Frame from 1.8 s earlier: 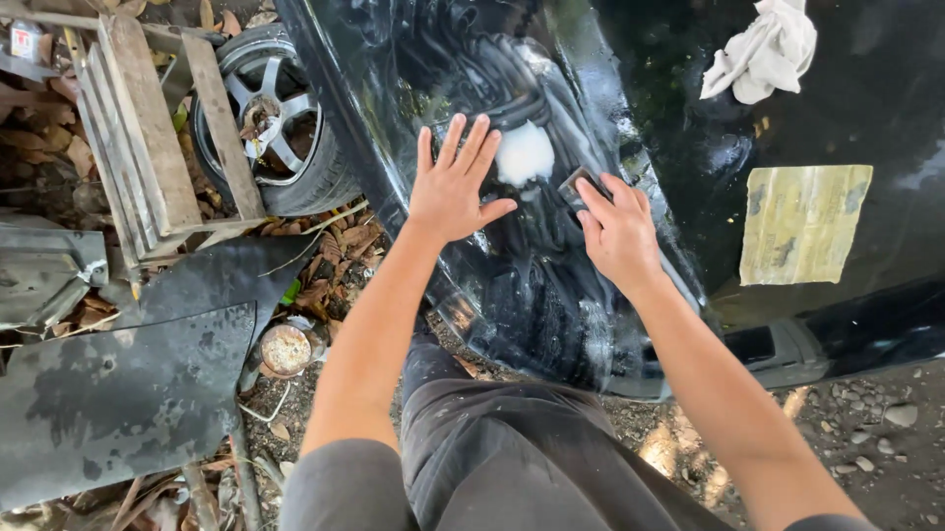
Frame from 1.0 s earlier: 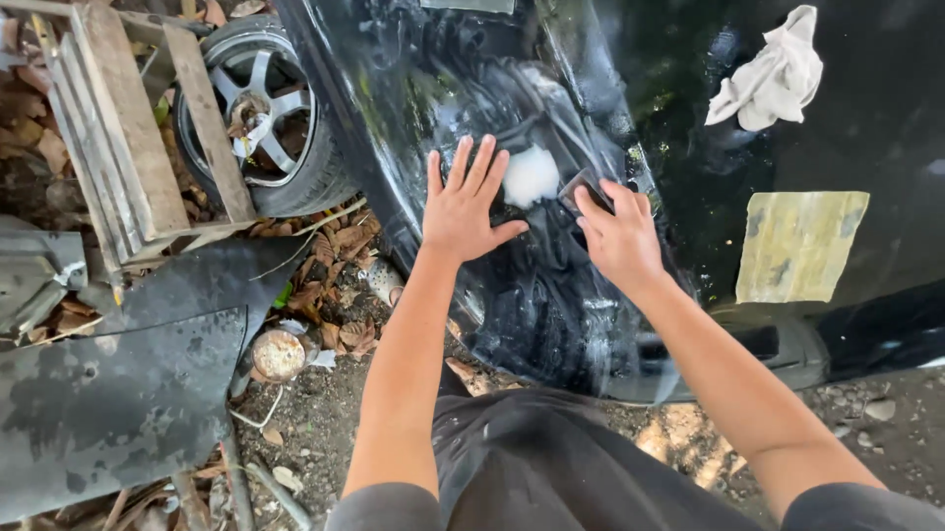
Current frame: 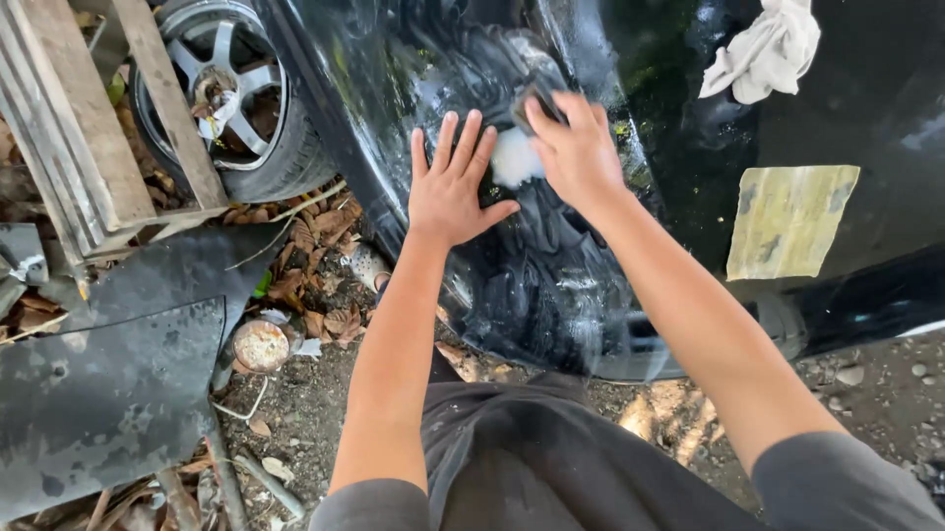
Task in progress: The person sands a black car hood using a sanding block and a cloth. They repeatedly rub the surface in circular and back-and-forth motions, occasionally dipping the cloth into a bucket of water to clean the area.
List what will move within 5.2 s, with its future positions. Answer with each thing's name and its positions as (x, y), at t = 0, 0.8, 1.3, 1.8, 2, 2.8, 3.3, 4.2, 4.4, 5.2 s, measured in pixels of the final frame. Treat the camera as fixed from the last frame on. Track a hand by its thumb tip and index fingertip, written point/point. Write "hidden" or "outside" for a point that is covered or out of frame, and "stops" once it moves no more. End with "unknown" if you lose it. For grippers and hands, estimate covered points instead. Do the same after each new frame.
small dark sanding block: (539, 109) (542, 114) (575, 168) (556, 147) (551, 134) (554, 146) (567, 170) (556, 129) (555, 138) (562, 149)
right hand: (544, 160)/(535, 121) (545, 153)/(535, 120) (573, 197)/(560, 166) (556, 180)/(546, 150) (547, 161)/(539, 127) (552, 168)/(540, 133) (562, 188)/(558, 152) (554, 164)/(542, 135) (551, 171)/(540, 138) (555, 174)/(543, 141)

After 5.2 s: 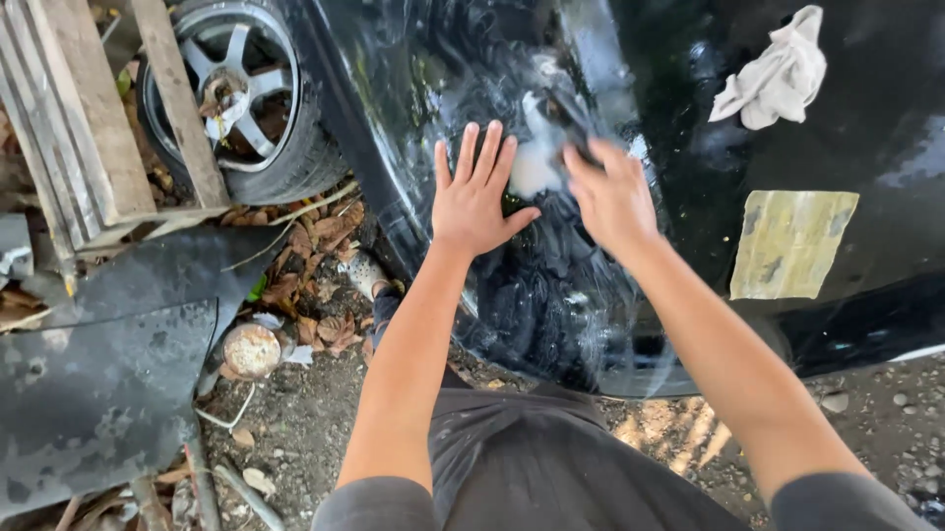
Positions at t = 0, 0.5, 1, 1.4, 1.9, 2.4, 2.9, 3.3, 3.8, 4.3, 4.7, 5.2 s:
small dark sanding block: (580, 156) (585, 186) (575, 146) (573, 135) (557, 106) (564, 142) (582, 176) (587, 187) (581, 191) (551, 135) (551, 130) (541, 110)
right hand: (572, 180)/(563, 147) (580, 205)/(571, 175) (567, 175)/(559, 144) (569, 172)/(561, 142) (560, 154)/(552, 119) (559, 169)/(553, 135) (572, 199)/(565, 168) (579, 207)/(569, 178) (577, 208)/(565, 176) (556, 166)/(545, 137) (552, 167)/(543, 136) (547, 159)/(538, 125)

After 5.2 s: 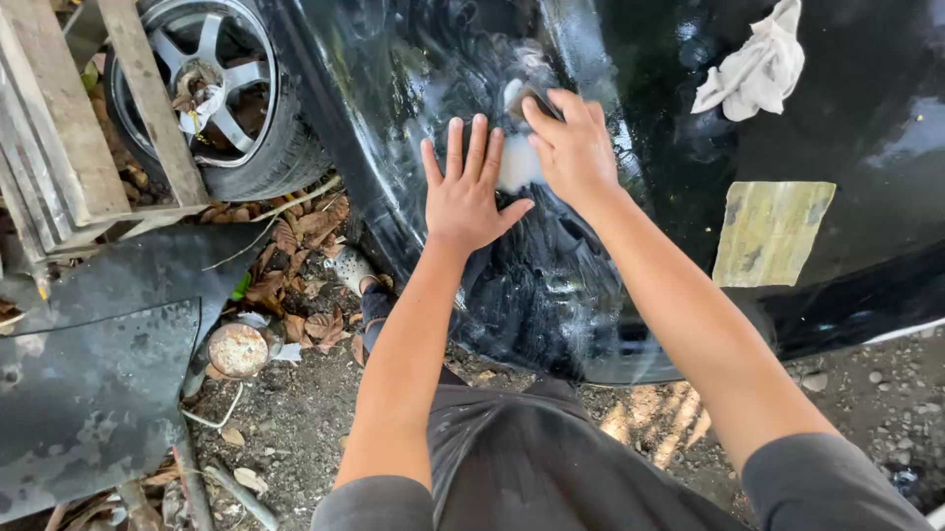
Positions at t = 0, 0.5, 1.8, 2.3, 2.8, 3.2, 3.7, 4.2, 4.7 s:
small dark sanding block: (534, 106) (558, 154) (644, 251) (635, 251) (556, 102) (540, 90) (566, 129) (577, 182) (555, 184)
left hand: (531, 208)/(494, 133) (531, 205)/(494, 129) (571, 181)/(554, 112) (572, 188)/(559, 116) (514, 228)/(495, 161) (514, 225)/(490, 158) stops
right hand: (541, 155)/(532, 121) (557, 182)/(551, 149) (644, 267)/(655, 244) (637, 265)/(647, 240) (559, 138)/(553, 108) (549, 138)/(539, 107) (560, 155)/(553, 126) (574, 207)/(570, 176) (549, 201)/(545, 164)

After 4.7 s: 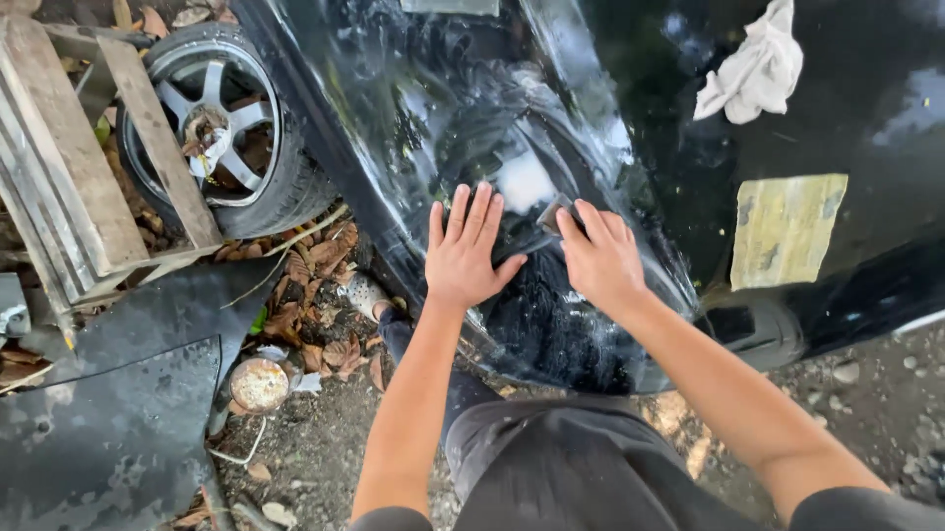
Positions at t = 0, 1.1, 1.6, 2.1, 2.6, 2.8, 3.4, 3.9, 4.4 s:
small dark sanding block: (563, 220) (545, 191) (556, 212) (553, 207) (514, 141) (530, 217) (515, 140) (526, 205) (545, 222)
left hand: (522, 258)/(495, 197) (488, 238)/(492, 233) (517, 250)/(496, 223) (516, 251)/(499, 224) (516, 255)/(501, 226) (508, 249)/(490, 217) stops
right hand: (558, 236)/(551, 201) (538, 215)/(541, 176) (552, 237)/(558, 201) (546, 226)/(553, 192) (524, 190)/(525, 146) (530, 243)/(532, 200) (520, 191)/(521, 148) (527, 225)/(534, 181) (540, 246)/(546, 208)

